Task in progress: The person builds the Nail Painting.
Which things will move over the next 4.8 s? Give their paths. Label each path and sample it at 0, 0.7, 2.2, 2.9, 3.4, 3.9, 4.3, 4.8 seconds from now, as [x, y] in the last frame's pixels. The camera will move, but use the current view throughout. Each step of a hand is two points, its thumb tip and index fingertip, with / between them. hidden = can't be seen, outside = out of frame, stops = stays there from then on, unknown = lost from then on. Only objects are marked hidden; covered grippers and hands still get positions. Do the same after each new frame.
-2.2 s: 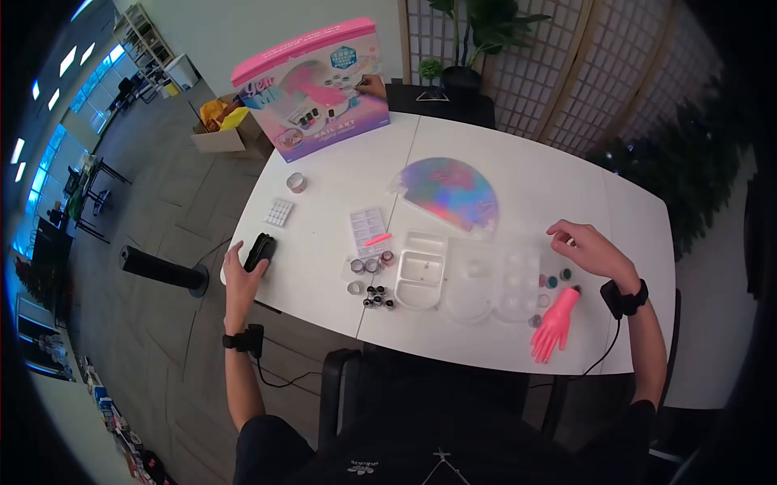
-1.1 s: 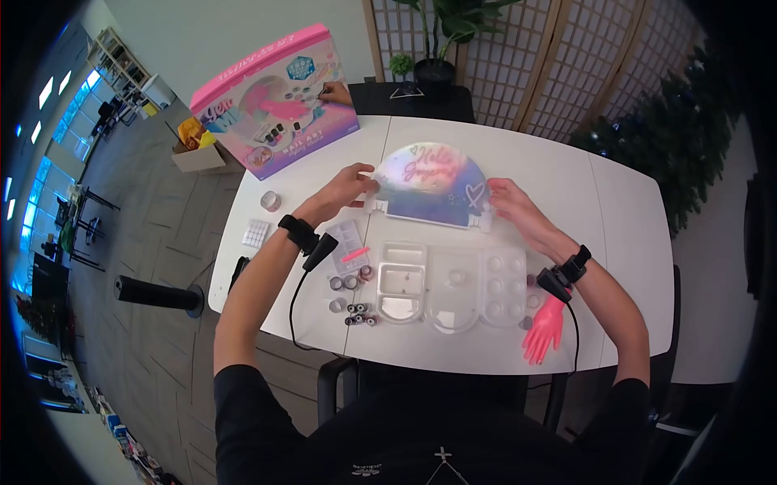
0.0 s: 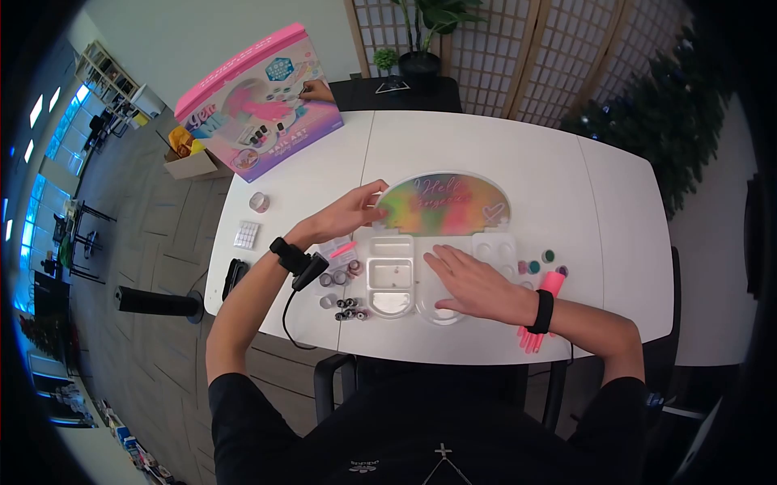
holographic semicircular backboard: [442, 204] [445, 220] stops
purple glitter pot: [562, 270] [562, 270] [562, 270] [512, 254] [486, 251] hidden hidden hidden
green glitter pot: [548, 256] [548, 256] [548, 256] hidden hidden [549, 257] [549, 251] [507, 251]
left hand: [387, 214]/[393, 207] [405, 218]/[416, 216] [448, 344]/[467, 332] [475, 331]/[488, 319] [471, 289]/[484, 270] [487, 261]/[486, 254] stops
right hand: [440, 305]/[430, 255] [440, 304]/[431, 257] [574, 263]/[573, 253] [517, 263]/[517, 249] [494, 259]/[493, 245] [559, 262]/[553, 251] [550, 260]/[547, 246] [513, 260]/[511, 249]

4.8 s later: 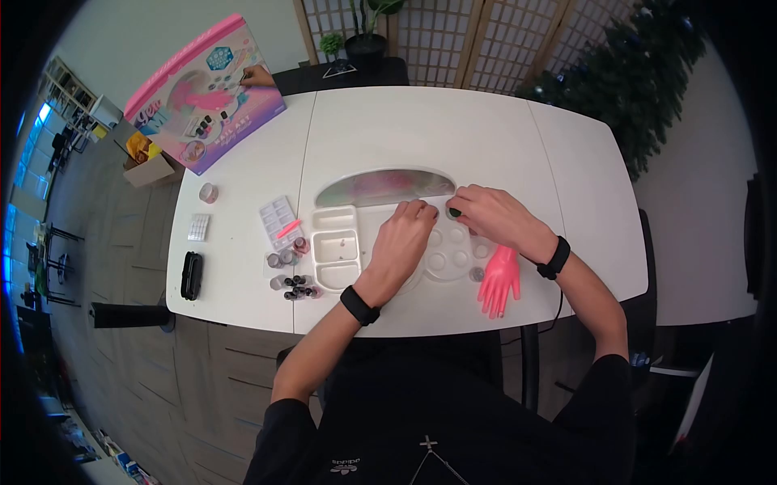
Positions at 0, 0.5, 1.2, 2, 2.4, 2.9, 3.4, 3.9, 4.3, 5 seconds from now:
pink glitter pot: [474, 229] [474, 229] [474, 229] [461, 233] [443, 235] [437, 235] stops
teal glitter pot: [487, 229] [487, 229] [487, 229] [487, 229] [487, 230] [466, 235] [457, 235] stops
left hand: [432, 222]/[429, 215] [429, 221]/[430, 217] [429, 226]/[436, 208] [456, 250]/[457, 225] [441, 247]/[438, 226] [435, 247]/[434, 225] [437, 244]/[436, 227] [437, 244]/[435, 229] [444, 252]/[443, 232] [472, 280]/[474, 271]
right hand: [462, 220]/[458, 210] [459, 221]/[451, 210] [488, 237]/[483, 222] [460, 246]/[472, 231] [490, 237]/[487, 224] [469, 244]/[466, 229] [462, 245]/[458, 231] [462, 243]/[456, 229] [480, 240]/[476, 226] [491, 249]/[490, 239]

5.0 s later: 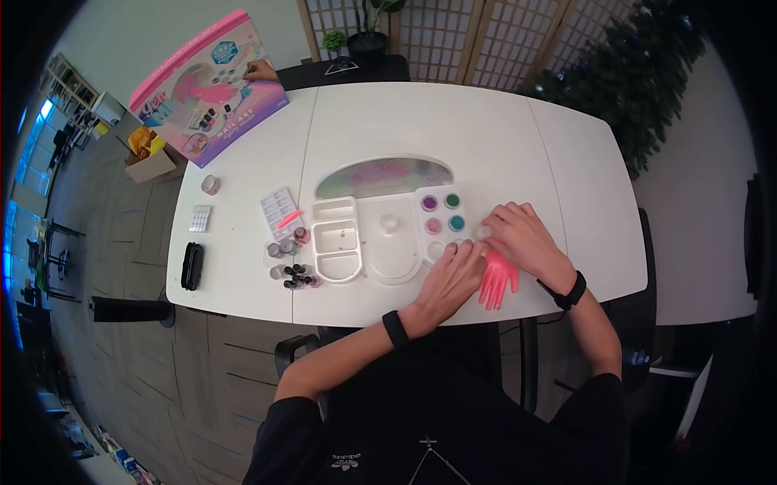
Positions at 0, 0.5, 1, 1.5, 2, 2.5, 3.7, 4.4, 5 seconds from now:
silver glitter pot: [469, 261] [465, 259] [438, 249] [439, 248] [438, 248] [438, 248] hidden hidden hidden
white glitter pot: [483, 232] [478, 234] [460, 245] [457, 246] [460, 244] [461, 245] [452, 252] stops
purple nail polish bottle: hidden hidden hidden hidden hidden hidden hidden [297, 279] [323, 265]
left hand: [470, 270]/[473, 261] [464, 270]/[464, 247] [439, 259]/[437, 238] [439, 256]/[437, 238] [439, 256]/[440, 238] [439, 255]/[437, 230] [286, 289]/[282, 278] [298, 270]/[291, 261] [330, 271]/[324, 254]
right hand: [490, 240]/[488, 230] [483, 244]/[481, 228] [467, 255]/[463, 238] [462, 256]/[461, 242] [469, 253]/[468, 239] [466, 255]/[467, 245] [352, 289]/[350, 278] [324, 262]/[331, 259] [356, 268]/[355, 261]

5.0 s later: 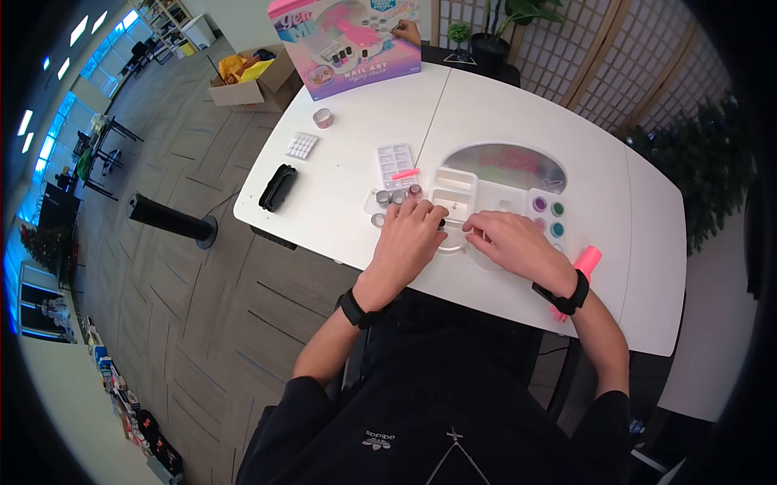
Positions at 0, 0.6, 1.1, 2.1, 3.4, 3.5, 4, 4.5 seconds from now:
pink nail polish bottle: hidden hidden hidden [398, 235] [455, 236] [456, 232] stops
light pink nail polish bottle: [415, 239] [415, 239] [415, 239] [416, 239] [472, 258] [468, 265] [456, 262] [455, 262]
left hand: [441, 234]/[443, 216] [402, 239]/[411, 214] [404, 237]/[410, 212] [397, 245]/[400, 230] [451, 234]/[459, 219] [454, 232]/[461, 219] [450, 234]/[457, 225] [400, 212]/[417, 198]
right hand: [474, 237]/[472, 232] [469, 239]/[468, 233] [471, 239]/[469, 234] [424, 245]/[422, 233] [477, 260]/[479, 249] [471, 267]/[474, 255] [456, 269]/[460, 257] [466, 260]/[468, 245]

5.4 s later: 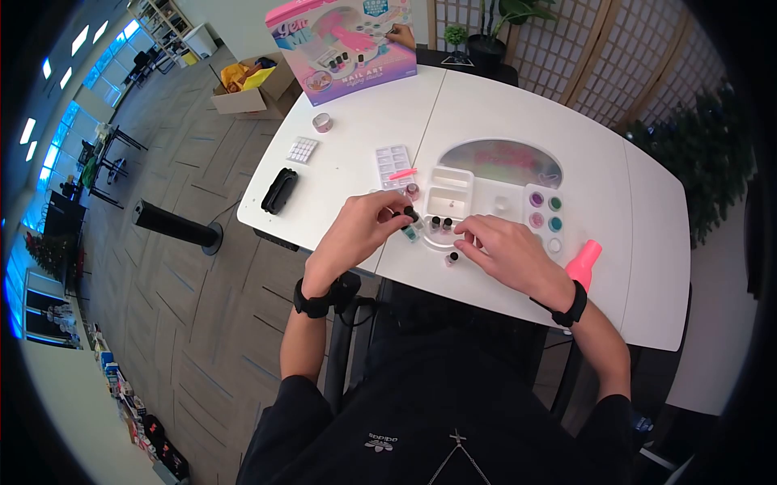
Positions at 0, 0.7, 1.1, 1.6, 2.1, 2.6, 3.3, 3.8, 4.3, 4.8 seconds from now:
teal nail polish bottle: [410, 228] [485, 230] [512, 238] [536, 275] stops
glitter nail polish bottle: [406, 219] [480, 218] [469, 198] [463, 204] [460, 221] stops
light blue nail foil roll: [397, 197] [397, 197] [397, 197] [397, 197] [397, 197] [397, 197] [397, 197] [397, 198] [463, 237] [491, 264]
left hand: [408, 222]/[404, 207] [481, 223]/[473, 210] [475, 202]/[459, 198] [473, 210]/[458, 200] [465, 225]/[455, 212] [465, 230]/[460, 209] [375, 210]/[376, 199] [392, 210]/[396, 198] [443, 256]/[455, 244] [468, 286]/[483, 267]
right hand: [460, 247]/[463, 233] [471, 247]/[485, 194] [509, 250]/[513, 228] [535, 283]/[540, 270] [534, 280]/[546, 274] [531, 282]/[545, 272] [533, 245]/[538, 238] [520, 241]/[523, 235] [508, 269]/[500, 258] [497, 270]/[492, 277]

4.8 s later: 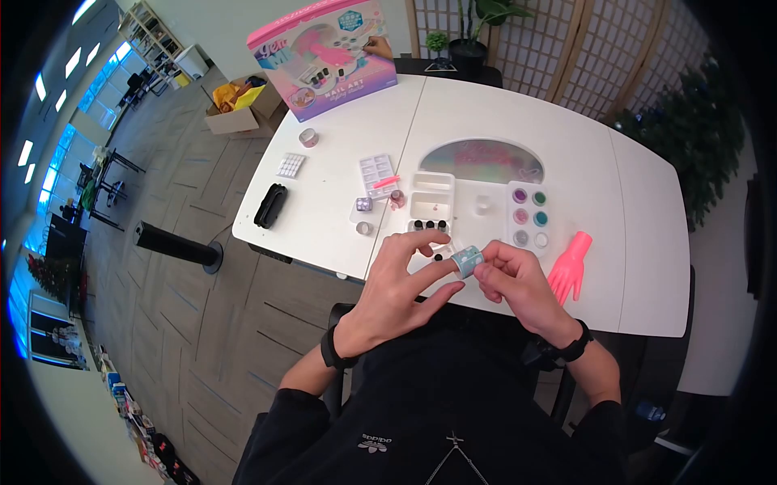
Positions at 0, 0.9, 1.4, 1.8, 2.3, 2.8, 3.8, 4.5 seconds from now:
light blue nail foil roll: [467, 261] [466, 259] [472, 254] [478, 259] [473, 262] [471, 259] [427, 196] [418, 209]
left hand: [448, 284]/[459, 263] [456, 261]/[454, 264] [456, 260]/[467, 258] [463, 288]/[479, 261] [468, 279]/[471, 267] [471, 277]/[461, 275] [401, 189]/[398, 180] [365, 198]/[382, 182]
right hand: [474, 265]/[471, 273] [480, 275]/[480, 252] [475, 268]/[475, 241] [483, 263]/[472, 257] [482, 265]/[468, 253] [477, 271]/[477, 251] [432, 196]/[436, 197] [430, 207]/[439, 211]

